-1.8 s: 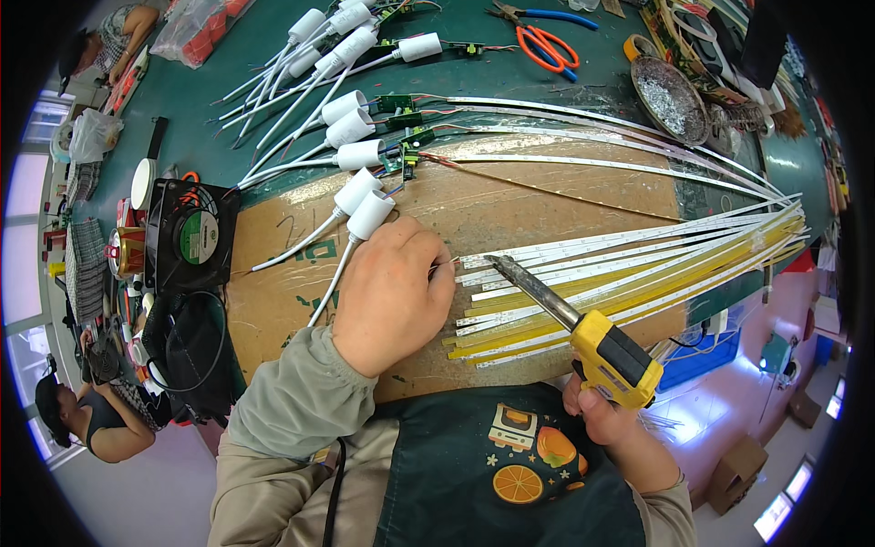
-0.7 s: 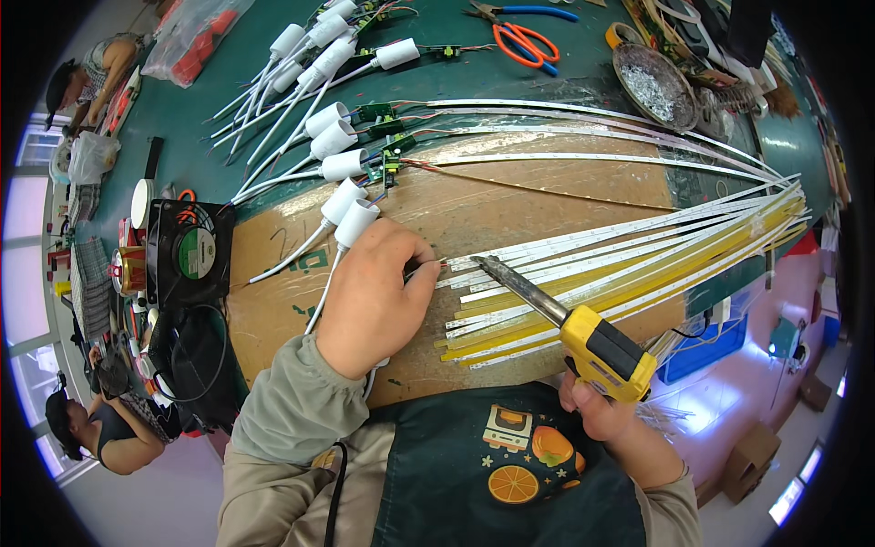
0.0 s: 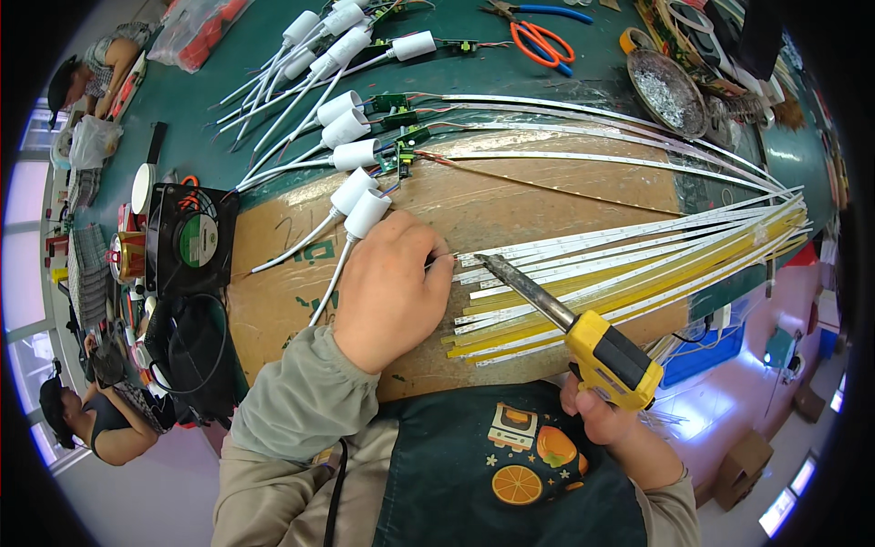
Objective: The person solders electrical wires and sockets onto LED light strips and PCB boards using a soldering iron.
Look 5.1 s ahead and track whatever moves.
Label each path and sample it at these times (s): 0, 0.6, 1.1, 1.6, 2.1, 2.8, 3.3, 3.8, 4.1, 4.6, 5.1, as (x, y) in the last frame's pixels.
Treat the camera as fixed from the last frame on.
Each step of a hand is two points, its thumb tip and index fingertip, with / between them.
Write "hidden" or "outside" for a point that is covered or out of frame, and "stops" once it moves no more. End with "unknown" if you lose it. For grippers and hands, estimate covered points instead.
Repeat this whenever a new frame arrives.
yellow soldering gun: (602, 350) (588, 343) (609, 346) (608, 346) (606, 346) (596, 347) (591, 345) (646, 303) stops
right hand: (568, 399)/(567, 357) (561, 393)/(559, 357) (576, 398)/(572, 351) (578, 392)/(574, 351) (579, 386)/(574, 384) (565, 399)/(565, 358) (561, 395)/(561, 358) (616, 363)/(609, 294) stops

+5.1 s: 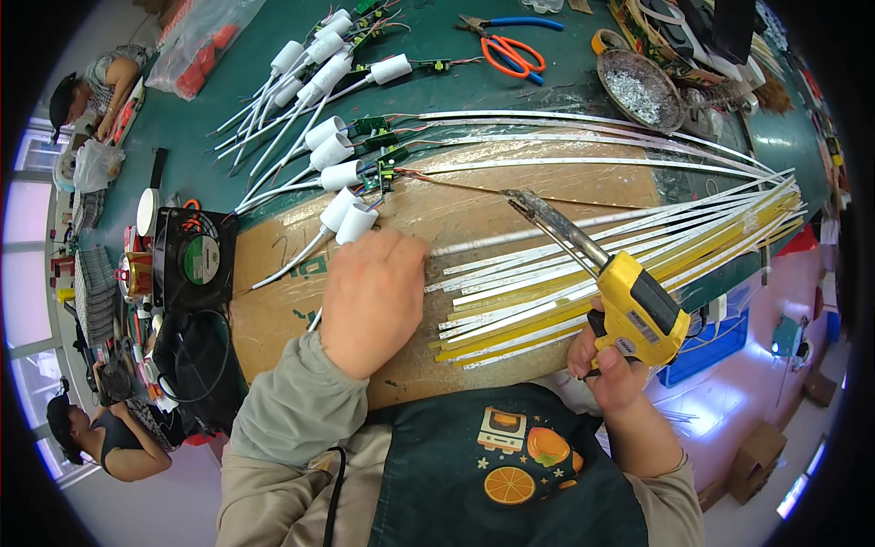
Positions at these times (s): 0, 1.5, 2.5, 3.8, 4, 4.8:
yellow soldering gun: (632, 295) (636, 300) (639, 298) (616, 313) (584, 328) (567, 318)
long white LED strip: (608, 219) (605, 156) stops
left hand: (416, 262)/(418, 257) (319, 140)/(310, 115) (383, 331)/(381, 301) (406, 266)/(416, 258) stops
right hand: (602, 355)/(592, 299) (605, 357)/(596, 295) (608, 354)/(598, 293) (587, 375)/(580, 312) (556, 392)/(551, 335) (546, 376)/(543, 339)

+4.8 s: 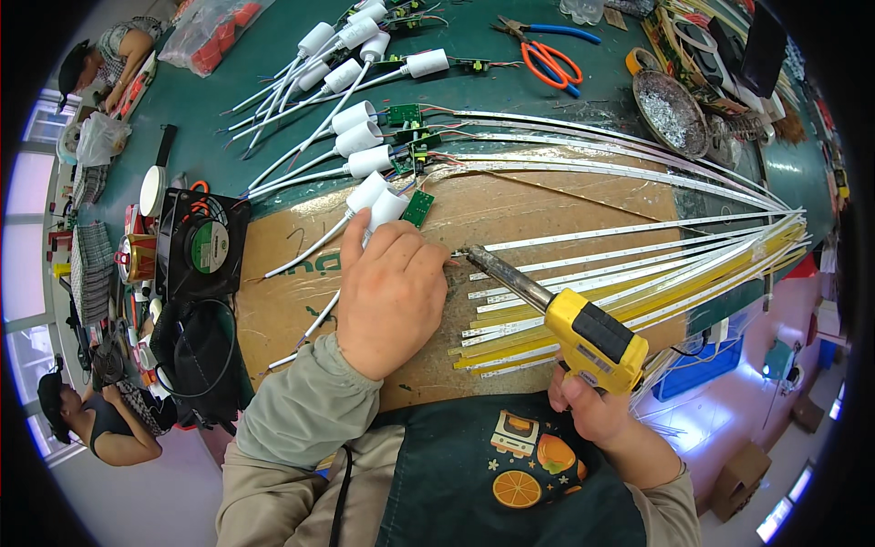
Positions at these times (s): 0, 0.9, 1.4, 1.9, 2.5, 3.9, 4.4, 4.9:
yellow soldering gun: (585, 331) (600, 336) (597, 340) (594, 339) (592, 343) (602, 334) (597, 338) (597, 340)
right hand: (561, 388)/(558, 350) (577, 406)/(566, 343) (571, 396)/(569, 345) (569, 392)/(569, 348) (566, 397)/(566, 353) (575, 394)/(569, 343) stops

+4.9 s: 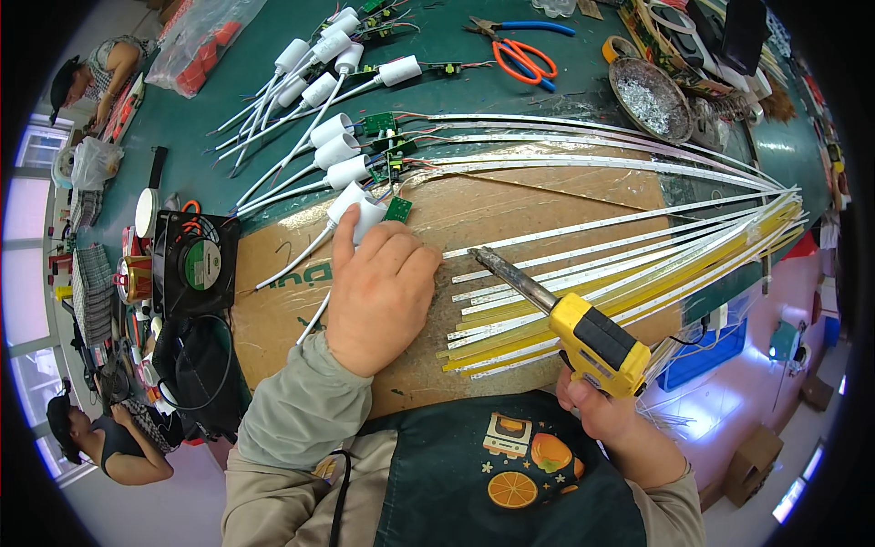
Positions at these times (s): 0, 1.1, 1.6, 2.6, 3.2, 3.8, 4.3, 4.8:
yellow soldering gun: (588, 335) (591, 334) (593, 337) (585, 332) (629, 309) (629, 309) (630, 310) (646, 308)
left hand: (420, 266)/(433, 257) (422, 270)/(428, 254) (422, 269)/(429, 257) (423, 271)/(430, 255) (421, 268)/(429, 258) (419, 268)/(426, 259) (384, 324)/(385, 297) (391, 291)/(391, 269)
right hand: (565, 390)/(563, 343) (567, 387)/(566, 339) (564, 392)/(564, 344) (560, 395)/(554, 344) (602, 369)/(593, 308) (605, 371)/(593, 308) (605, 373)/(593, 309) (620, 367)/(604, 306)

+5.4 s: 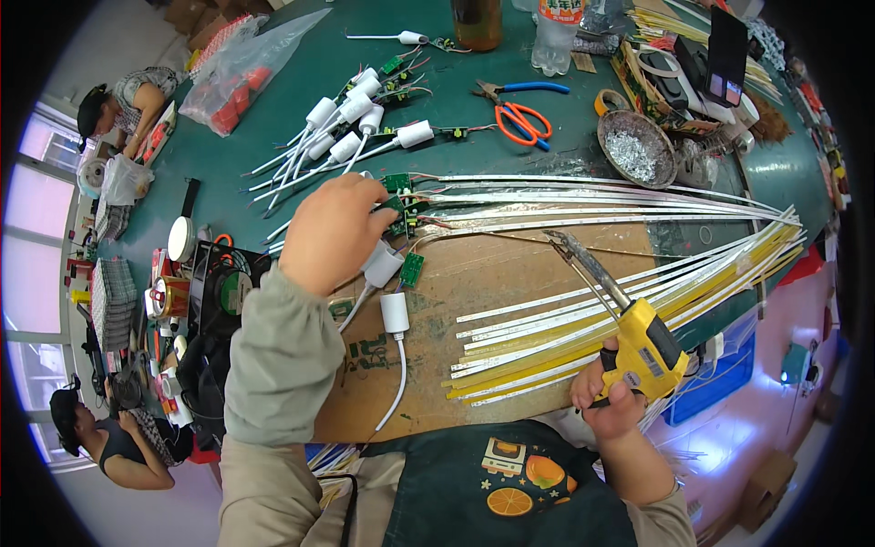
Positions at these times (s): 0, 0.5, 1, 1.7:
white socket with cable and green circuit board: (414, 134) (409, 127) (363, 138) hidden
left hand: (386, 211)/(377, 195) (451, 138)/(454, 112) (402, 135)/(413, 104) (434, 334)/(440, 323)

